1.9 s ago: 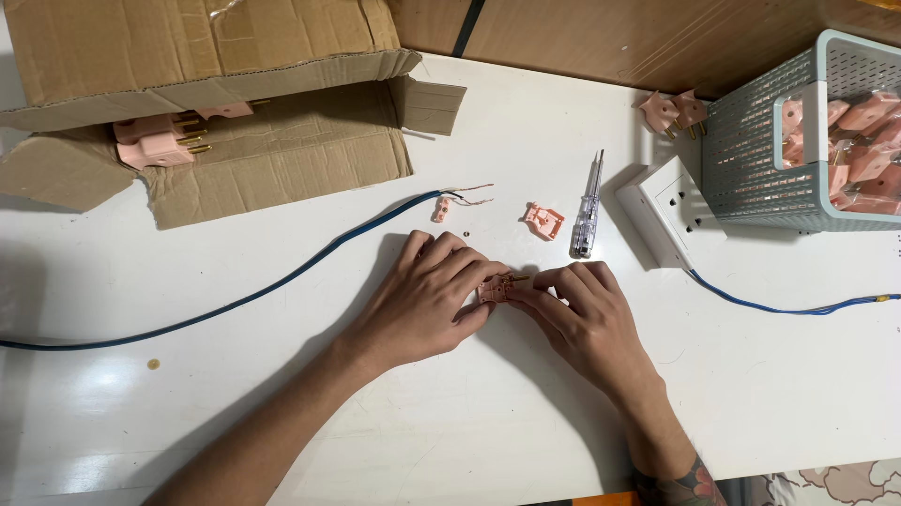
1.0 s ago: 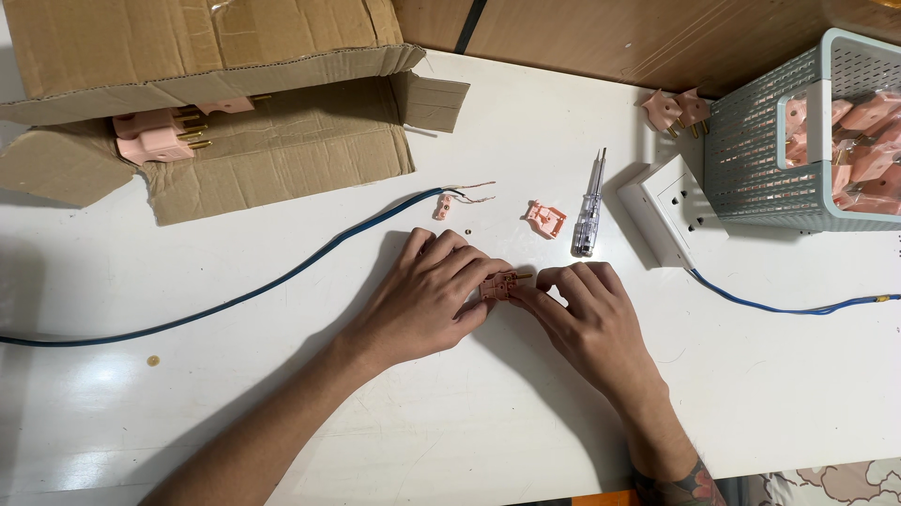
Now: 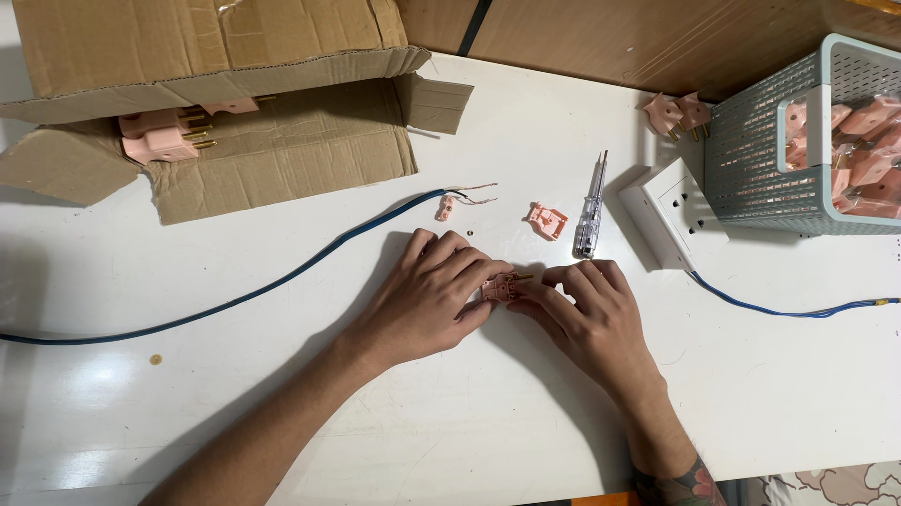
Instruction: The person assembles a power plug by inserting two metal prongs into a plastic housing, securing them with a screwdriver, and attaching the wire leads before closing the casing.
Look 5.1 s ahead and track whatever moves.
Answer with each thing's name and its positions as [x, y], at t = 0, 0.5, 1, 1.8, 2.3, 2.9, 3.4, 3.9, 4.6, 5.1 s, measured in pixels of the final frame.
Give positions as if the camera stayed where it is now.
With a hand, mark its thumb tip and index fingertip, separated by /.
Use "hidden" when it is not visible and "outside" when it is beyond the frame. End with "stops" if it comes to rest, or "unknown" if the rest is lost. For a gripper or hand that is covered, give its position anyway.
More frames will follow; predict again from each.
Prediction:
clear-handled tester screwdriver: [591, 209] [591, 209] [591, 209] [640, 223] [594, 299] [576, 304] [569, 302] [561, 304] [549, 300] [552, 300]
left hand: [491, 298]/[506, 271] [491, 299]/[506, 272] [493, 299]/[507, 270] [504, 312]/[510, 273] [517, 303]/[509, 287] [512, 300]/[509, 284] [513, 302]/[504, 286] [519, 299]/[500, 294] [517, 296]/[504, 291] [515, 297]/[506, 289]
right hand: [517, 294]/[527, 287] [516, 292]/[514, 287] [510, 299]/[524, 282] [648, 233]/[660, 217] [600, 314]/[604, 285] [564, 319]/[583, 300] [553, 315]/[583, 285] [553, 320]/[560, 287] [541, 315]/[547, 298] [550, 315]/[555, 297]

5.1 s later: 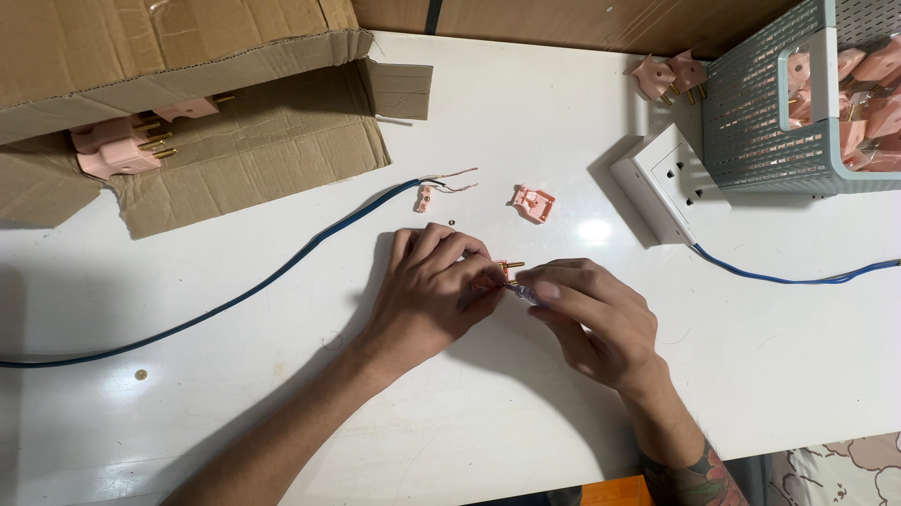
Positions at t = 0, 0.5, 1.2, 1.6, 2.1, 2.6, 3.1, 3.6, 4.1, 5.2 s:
left hand: [501, 288]/[491, 279] [501, 288]/[488, 279] [499, 291]/[490, 281] [502, 289]/[488, 281] [501, 290]/[487, 282] [506, 287]/[500, 260] [507, 288]/[500, 263] [506, 288]/[500, 263] [502, 286]/[497, 260] [489, 267]/[478, 263]
right hand: [533, 305]/[532, 288] [536, 321]/[535, 294] [547, 306]/[535, 292] [538, 307]/[550, 288] [560, 309]/[544, 287] [531, 310]/[539, 300] [546, 305]/[539, 291] [535, 316]/[542, 299] [547, 320]/[548, 304] [595, 318]/[583, 291]

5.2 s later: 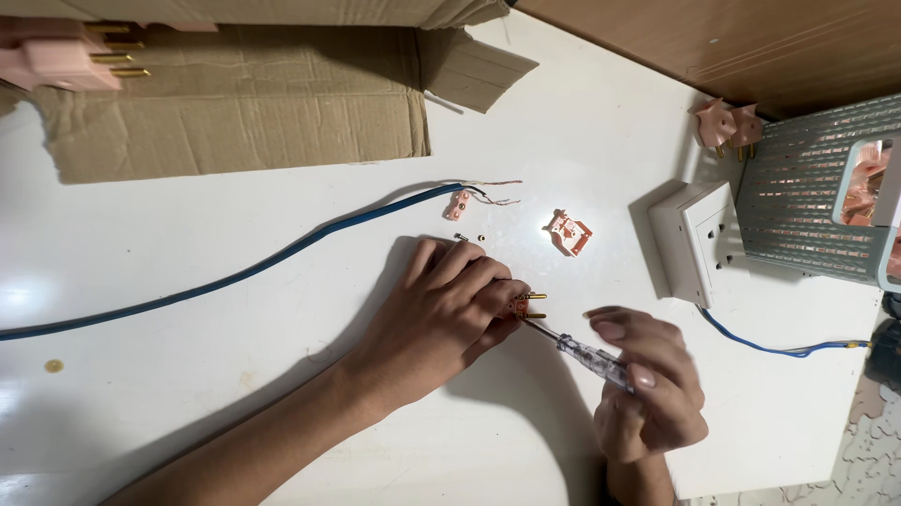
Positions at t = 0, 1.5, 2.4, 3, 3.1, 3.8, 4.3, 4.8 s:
pink plug base with brass prongs: [514, 306] [525, 327] [525, 327] [518, 330] [526, 325] stops
clear-handled tester screwdriver: [583, 353] [670, 283] [634, 268] [634, 268] [634, 268] [636, 280] [656, 285] [640, 369]
small pink retaining clamp: [456, 205] [463, 209] [549, 284] [527, 326] [532, 321] [527, 319] [535, 321] hidden
left hand: [520, 306]/[509, 299] [488, 259]/[471, 235] [567, 315]/[552, 279] [512, 349]/[519, 316] [514, 345]/[529, 310] [527, 350]/[536, 300] [542, 340]/[536, 328] [538, 334]/[519, 327]
right hand: [639, 400]/[633, 368] [659, 309]/[681, 306] [561, 325]/[593, 297] [545, 354]/[543, 320] [546, 349]/[542, 317] [599, 302]/[632, 273] [641, 300]/[668, 280] [624, 370]/[641, 351]

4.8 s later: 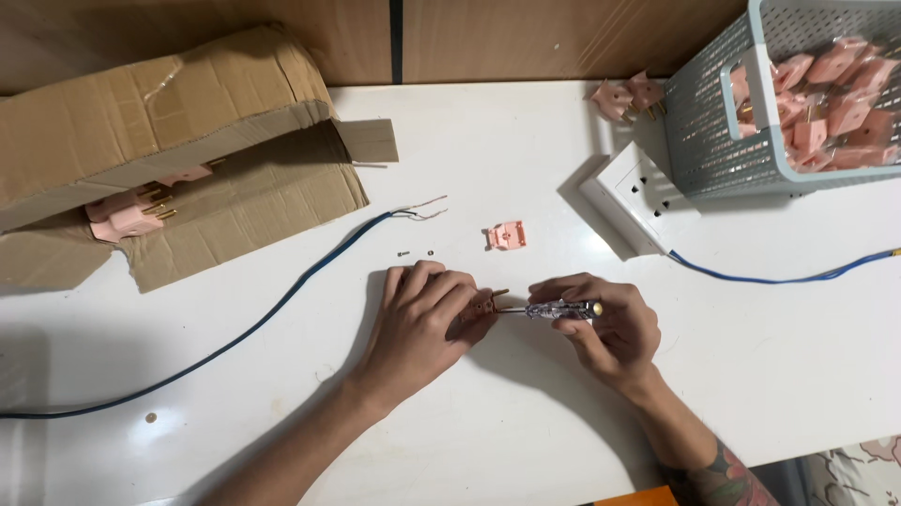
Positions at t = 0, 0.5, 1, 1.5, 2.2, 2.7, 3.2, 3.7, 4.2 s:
clear-handled tester screwdriver: [550, 309] [545, 305] [511, 310] [507, 306] [503, 310] [512, 307] [571, 206] [553, 210] [537, 214]
left hand: [492, 314]/[471, 311] [493, 316]/[473, 308] [494, 319]/[470, 313] [495, 321]/[468, 319] [496, 322]/[466, 316] [494, 321]/[464, 319] [490, 318]/[473, 266] [538, 185]/[542, 173] [573, 156]/[578, 167]
right hand: [559, 319]/[569, 298] [546, 319]/[567, 298] [514, 339]/[512, 311] [513, 317]/[509, 295] [509, 320]/[505, 307] [525, 323]/[510, 289] [591, 234]/[605, 238] [486, 270]/[498, 234] [367, 341]/[376, 315]

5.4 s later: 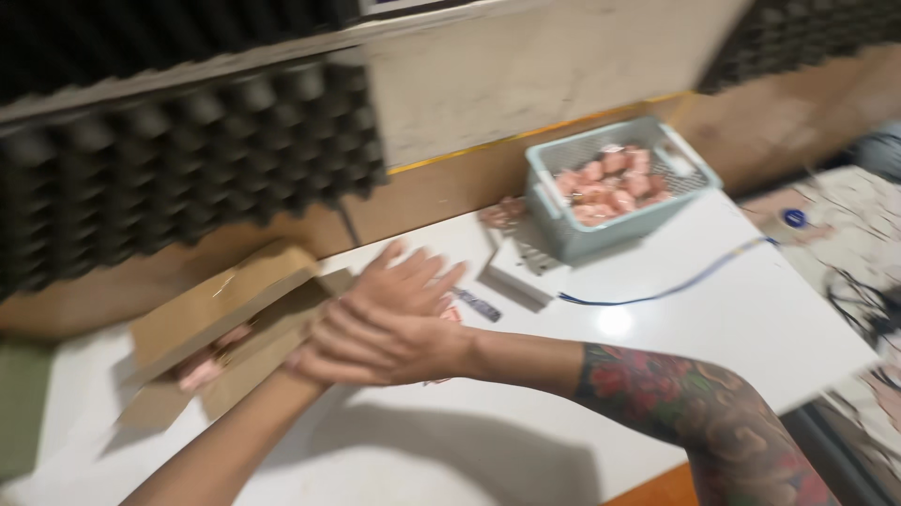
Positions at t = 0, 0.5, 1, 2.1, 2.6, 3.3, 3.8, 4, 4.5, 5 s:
pink plug cover: [450, 315] [450, 315] [450, 315] [457, 328] [446, 354] stops
left hand: [452, 298]/[465, 265] [545, 392]/[548, 453] [446, 413]/[437, 414] [434, 364]/[430, 347] [432, 371]/[425, 334] [431, 377]/[421, 330] [431, 376]/[421, 331] [434, 376]/[423, 331] [434, 372]/[434, 352] [436, 378]/[432, 357]

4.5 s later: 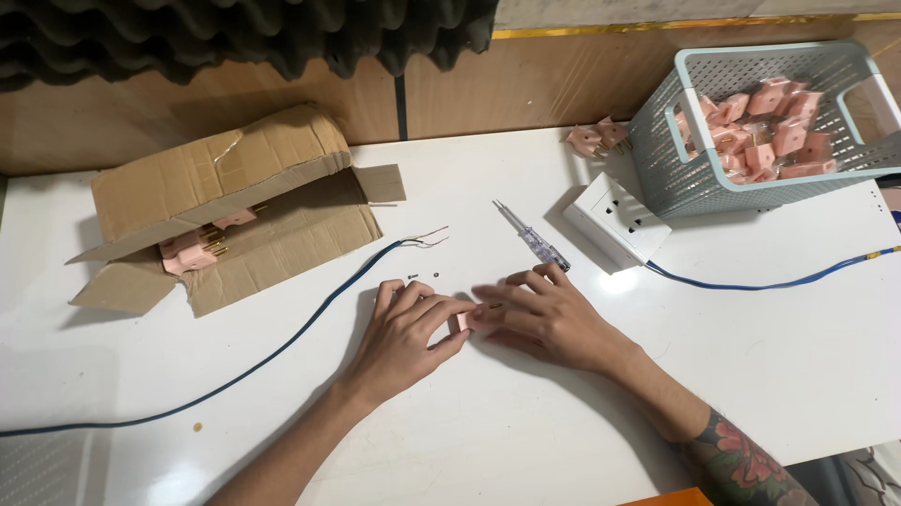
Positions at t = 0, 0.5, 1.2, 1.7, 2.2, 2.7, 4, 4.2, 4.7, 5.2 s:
left hand: [467, 329]/[471, 305] [470, 338]/[468, 311] [472, 337]/[467, 315] [467, 332]/[468, 310] [468, 332]/[457, 315] [466, 331]/[454, 314] [473, 344]/[469, 322] [490, 354]/[465, 358] [500, 360]/[460, 367] [476, 338]/[457, 328]
right hand: [487, 334]/[485, 316] [491, 326]/[487, 312] [488, 328]/[483, 319] [494, 327]/[474, 320] [444, 281]/[444, 271] [463, 282]/[468, 279] [472, 281]/[468, 272] [442, 275]/[441, 271] [412, 274]/[423, 273] [429, 273]/[440, 268]

